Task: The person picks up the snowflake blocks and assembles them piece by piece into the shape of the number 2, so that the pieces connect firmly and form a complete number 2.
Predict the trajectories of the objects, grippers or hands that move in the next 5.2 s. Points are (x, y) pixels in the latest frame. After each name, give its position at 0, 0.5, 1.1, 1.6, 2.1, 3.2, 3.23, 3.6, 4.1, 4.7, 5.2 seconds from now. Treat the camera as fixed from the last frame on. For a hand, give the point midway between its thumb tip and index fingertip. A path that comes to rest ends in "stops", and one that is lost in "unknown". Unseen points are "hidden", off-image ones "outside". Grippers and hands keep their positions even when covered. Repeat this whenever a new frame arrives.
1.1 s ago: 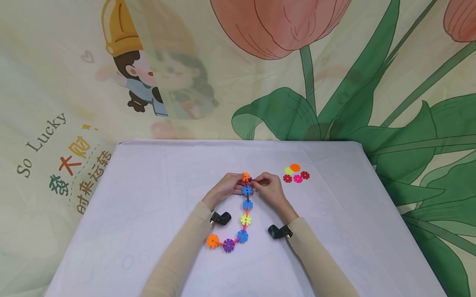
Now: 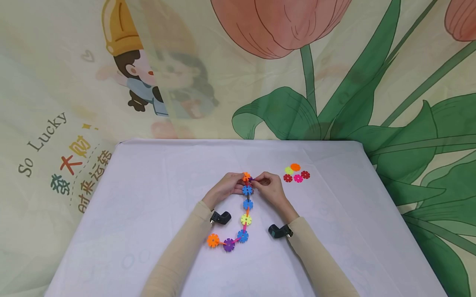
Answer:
multicolored snowflake block chain: (246, 219) (247, 219) (248, 220) (250, 219) (258, 218) (261, 220) (261, 221) (260, 221) (261, 220) stops

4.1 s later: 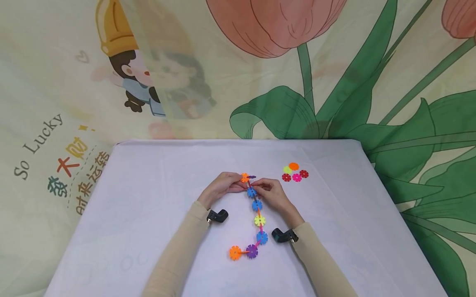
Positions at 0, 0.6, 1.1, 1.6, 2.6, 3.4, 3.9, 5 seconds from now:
multicolored snowflake block chain: (260, 219) (262, 218) (263, 218) (264, 216) stops
red snowflake block: (286, 177) (286, 177) (286, 177) (286, 177) (288, 177) (259, 180) stops
right hand: (251, 187) (250, 186) (249, 187) (260, 180) (285, 177) (259, 178) unknown

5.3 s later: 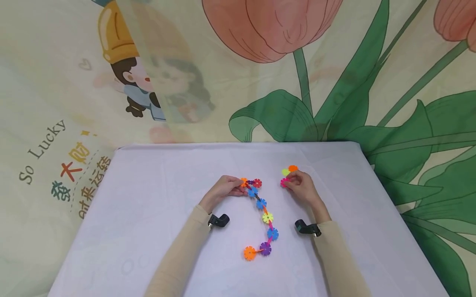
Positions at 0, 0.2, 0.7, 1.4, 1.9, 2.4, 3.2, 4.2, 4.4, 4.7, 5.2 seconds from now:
pink snowflake block: (284, 182) (269, 183) (265, 182) stops
red snowflake block: (304, 176) (304, 176) (304, 176) (304, 176) (304, 176) (304, 176) (304, 177) (272, 186) stops
right hand: (284, 182) (270, 184) (265, 183) (264, 186) (264, 186) (264, 185) (303, 178) (274, 183) stops

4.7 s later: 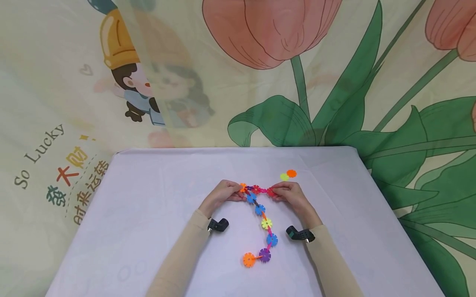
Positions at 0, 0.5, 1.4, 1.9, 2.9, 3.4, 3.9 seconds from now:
orange snowflake block: (292, 173) (292, 173) (292, 173) (292, 173) (294, 173) (278, 189) (278, 193)
right hand: (272, 188) (270, 188) (270, 187) (269, 187) (295, 173) (278, 189) (279, 194)

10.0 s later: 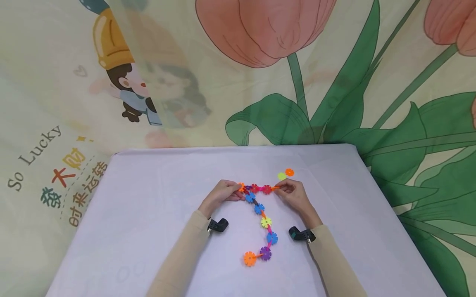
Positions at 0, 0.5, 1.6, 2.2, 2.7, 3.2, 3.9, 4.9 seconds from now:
red snowflake block: (254, 189) (255, 188) (255, 189) (255, 189) (255, 188) (255, 188) (251, 187) (245, 186)
right hand: (274, 189) (273, 189) (253, 191) (258, 191) (259, 189) (265, 190) stops

